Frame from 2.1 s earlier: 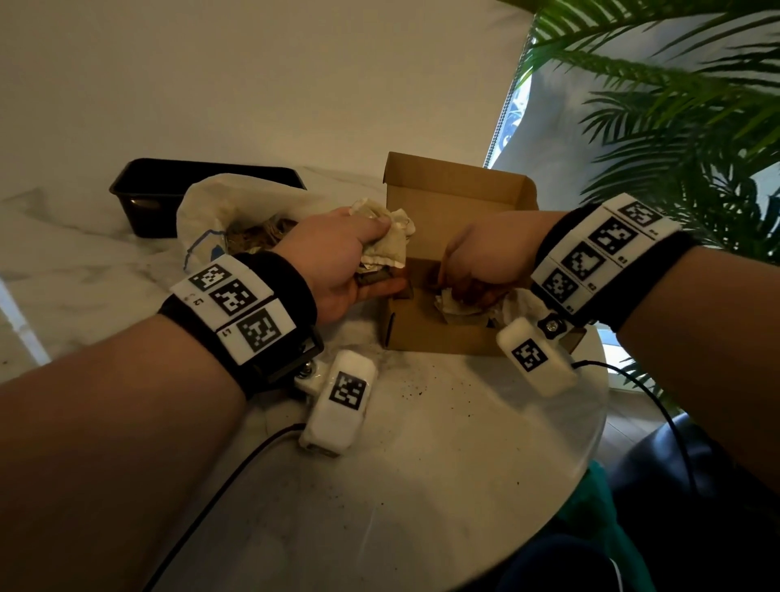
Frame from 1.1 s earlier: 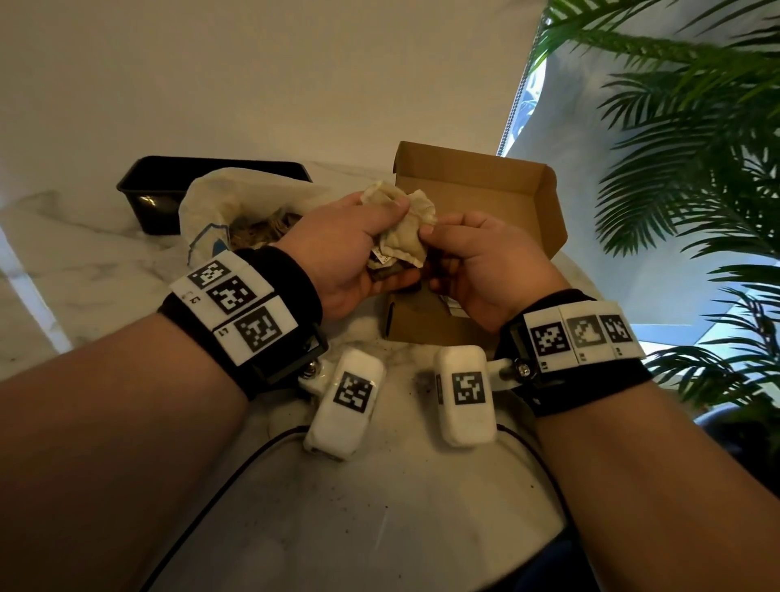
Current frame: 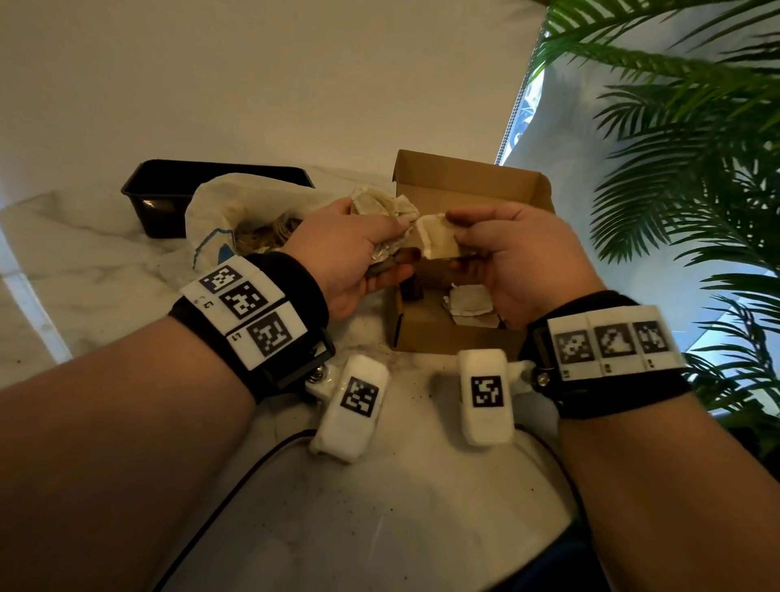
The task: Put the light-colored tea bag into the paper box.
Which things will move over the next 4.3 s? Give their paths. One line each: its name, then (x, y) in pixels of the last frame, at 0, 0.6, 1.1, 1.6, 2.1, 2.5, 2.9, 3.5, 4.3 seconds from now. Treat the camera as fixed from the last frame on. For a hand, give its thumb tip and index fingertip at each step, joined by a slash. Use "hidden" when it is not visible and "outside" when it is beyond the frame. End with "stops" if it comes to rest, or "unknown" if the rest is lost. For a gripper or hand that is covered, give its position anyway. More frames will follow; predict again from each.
bunch of light-colored tea bags: (384, 220) (387, 234) (388, 233) (382, 229) (388, 257) (385, 251) (382, 250) (375, 252) (370, 225)
cream square tea bag: (438, 236) (478, 303) (460, 305) hidden hidden hidden hidden hidden hidden
pale flat tea bag: hidden hidden hidden hidden (397, 235) (419, 221) (438, 208) (413, 216) (451, 200)
left hand: (408, 222)/(403, 208) (407, 229)/(408, 222) (405, 229)/(406, 223) (353, 162)/(413, 208) (375, 165)/(433, 237) (396, 183)/(429, 242) (400, 205)/(408, 231) (397, 208)/(402, 215) (378, 178)/(388, 194)
right hand: (457, 238)/(446, 221) (477, 273)/(477, 285) (455, 277)/(454, 302) (433, 192)/(427, 203) (409, 225)/(403, 224) (433, 216)/(438, 208) (451, 218)/(452, 197) (441, 231)/(424, 207) (457, 202)/(451, 204)

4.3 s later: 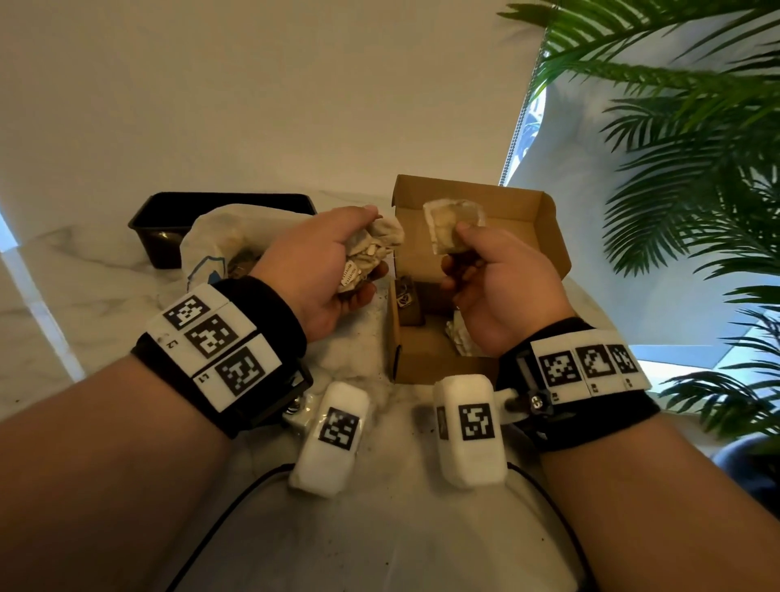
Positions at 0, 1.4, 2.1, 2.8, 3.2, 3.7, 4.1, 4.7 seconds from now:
bunch of light-colored tea bags: (368, 253) (392, 284) (387, 286) (392, 299) (395, 305) (377, 269) (382, 272) (385, 282)
pale flat tea bag: (451, 225) (438, 233) (428, 243) (485, 327) (481, 328) hidden hidden hidden
off-white tea bag with string: hidden hidden hidden (417, 290) (421, 296) (405, 247) (413, 246) (416, 264)
left hand: (375, 206)/(385, 222) (416, 250)/(422, 258) (410, 237)/(415, 259) (408, 265)/(412, 281) (414, 269)/(417, 287) (389, 220)/(402, 240) (398, 229)/(418, 258) (404, 244)/(424, 271)
right hand: (457, 227)/(451, 228) (431, 240)/(426, 239) (422, 250)/(422, 253) (490, 319)/(493, 316) (478, 322)/(479, 311) (416, 234)/(406, 246) (431, 251)/(421, 220) (428, 258)/(415, 254)

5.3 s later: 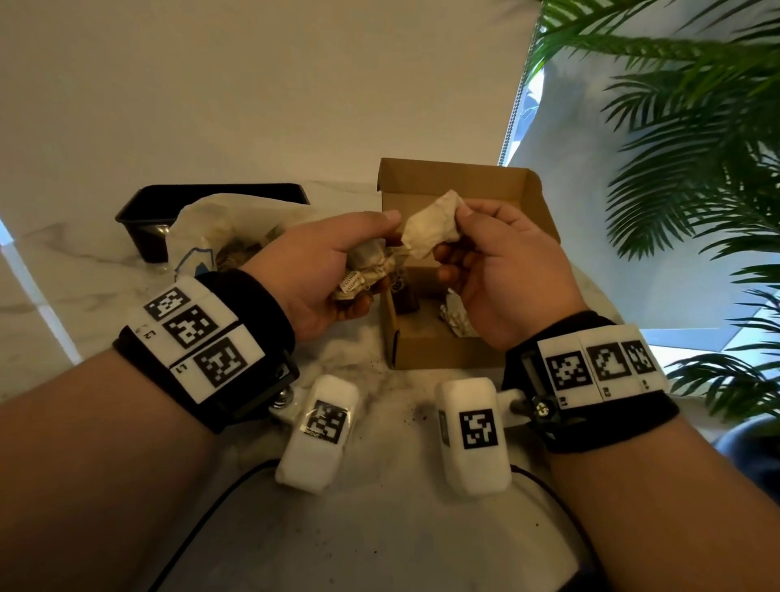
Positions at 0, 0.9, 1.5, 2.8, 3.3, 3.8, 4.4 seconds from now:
bunch of light-colored tea bags: (366, 270) (367, 266) (371, 277) (378, 281) (377, 290) (374, 295) (362, 256)
off-white tea bag with string: (431, 225) (436, 235) (471, 216) (420, 242) (469, 222) (466, 297) (466, 297)
left hand: (401, 216)/(404, 240) (389, 214)/(404, 238) (396, 234)/(405, 249) (414, 233)/(422, 243) (396, 258)/(410, 266) (395, 261)/(404, 273) (350, 188)/(398, 227)
right hand: (458, 213)/(447, 207) (448, 223)/(436, 215) (489, 205)/(480, 199) (427, 232)/(417, 225) (473, 208)/(472, 202) (470, 258)/(468, 251) (427, 198)/(415, 196)

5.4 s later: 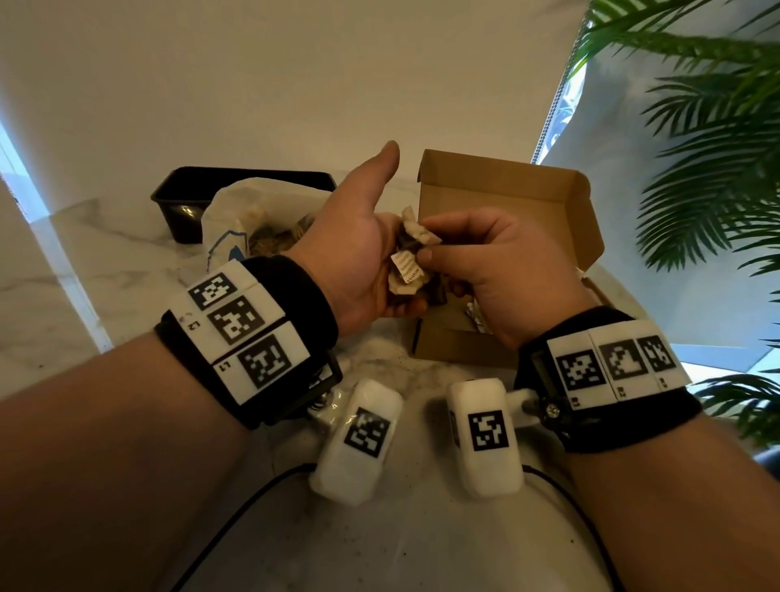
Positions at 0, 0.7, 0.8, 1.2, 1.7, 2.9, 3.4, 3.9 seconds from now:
bunch of light-colored tea bags: (407, 271) (400, 263) (403, 263) (411, 265) (418, 270) (412, 249) (410, 258) (404, 269)
beige tea bag with red tag: (419, 229) (467, 206) (477, 193) (472, 200) (475, 196) (454, 236) (458, 231) (512, 201)
left hand: (396, 146)/(454, 246) (424, 202)/(434, 234) (428, 213)/(430, 236) (449, 222)/(444, 243) (454, 233)/(453, 249) (438, 197)/(444, 215) (449, 210)/(441, 233) (423, 197)/(443, 242)
right hand: (424, 255)/(416, 230) (493, 186)/(477, 196) (508, 179)/(485, 186) (498, 183)/(478, 193) (496, 185)/(483, 193) (466, 206)/(453, 212) (458, 211)/(455, 213) (516, 175)/(508, 177)

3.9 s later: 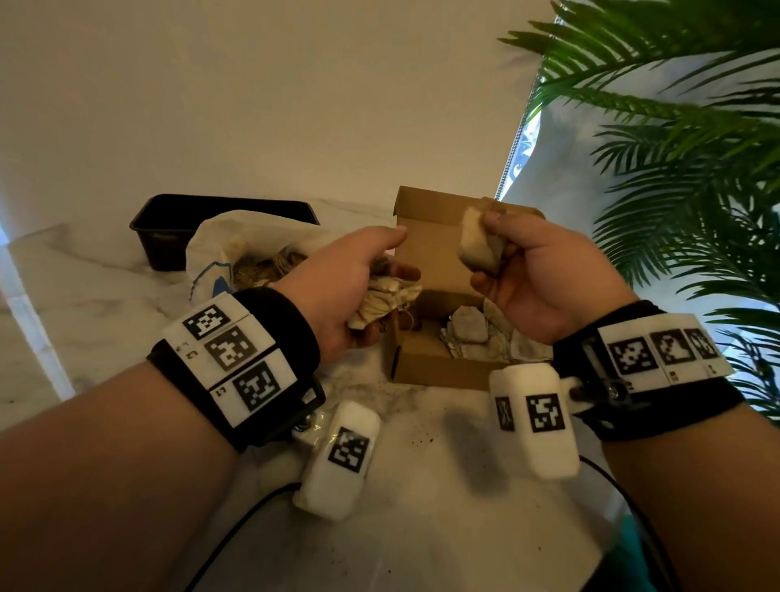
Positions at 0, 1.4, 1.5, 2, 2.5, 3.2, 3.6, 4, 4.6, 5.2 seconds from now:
bunch of light-colored tea bags: (384, 299) (380, 268) (380, 270) (361, 229) (363, 243) (373, 271) (374, 281) (375, 290) (378, 292) (381, 285)
beige tea bag with red tag: (480, 239) (413, 248) (415, 250) (472, 299) (473, 322) hidden hidden hidden hidden hidden
cream crumpled tea bag: hidden hidden hidden hidden hidden (383, 255) (386, 264) (386, 261) (443, 236) (420, 257)
left hand: (402, 234)/(420, 276) (394, 218)/(403, 232) (397, 218)/(401, 233) (356, 190)/(366, 196) (351, 200)/(377, 211) (349, 197)/(390, 227) (361, 204)/(395, 236) (365, 205)/(397, 244) (395, 241)/(399, 257) (406, 241)/(407, 256)
right hand: (483, 217)/(476, 218) (415, 231)/(408, 231) (414, 239)/(411, 233) (476, 292)/(473, 282) (463, 294)/(462, 304) (399, 265)/(398, 238) (407, 256)/(396, 254) (405, 254)/(399, 262) (465, 228)/(458, 224) (434, 240)/(424, 227)

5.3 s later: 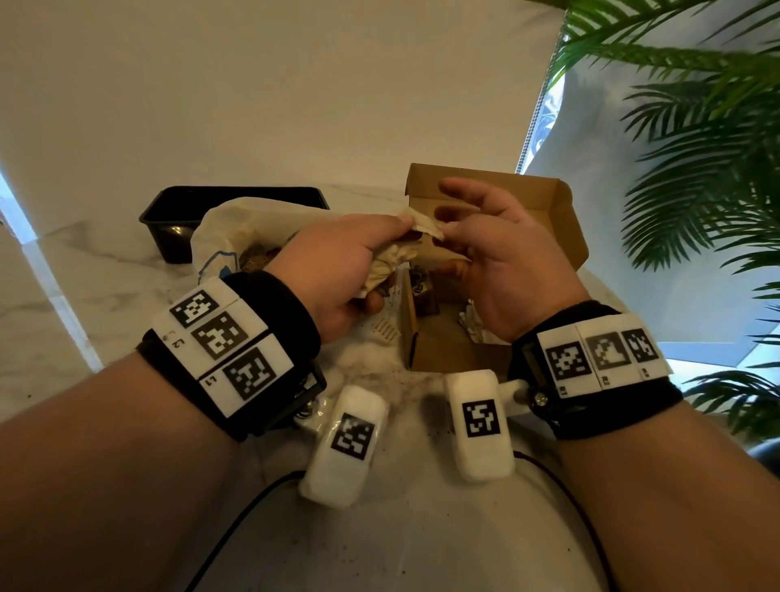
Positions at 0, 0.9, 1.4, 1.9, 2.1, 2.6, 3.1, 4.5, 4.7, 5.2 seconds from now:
bunch of light-colored tea bags: (386, 265) (384, 262) (382, 257) (379, 245) (377, 250) (388, 270) (392, 272) (390, 267) (390, 267) (397, 268)
cream crumpled tea bag: (427, 237) (444, 220) (507, 313) (500, 312) hidden hidden hidden hidden hidden hidden
beige wrinkled tea bag: hidden hidden hidden hidden (381, 243) (394, 259) (407, 248) (429, 225) (428, 220) (436, 215)
left hand: (409, 215)/(414, 233) (408, 221)/(408, 225) (396, 213)/(399, 225) (381, 192)/(398, 215) (367, 183)/(395, 212) (376, 176)/(419, 219) (407, 220)/(425, 238) (411, 215)/(419, 229) (408, 216)/(413, 229) (414, 227)/(418, 233)
right hand: (441, 230)/(436, 193) (454, 232)/(459, 189) (502, 297)/(505, 302) (446, 241)/(438, 205) (418, 220)/(406, 197) (417, 243)/(408, 232) (440, 230)/(434, 226) (448, 229)/(455, 215) (445, 233)/(448, 212) (448, 223)/(442, 216)

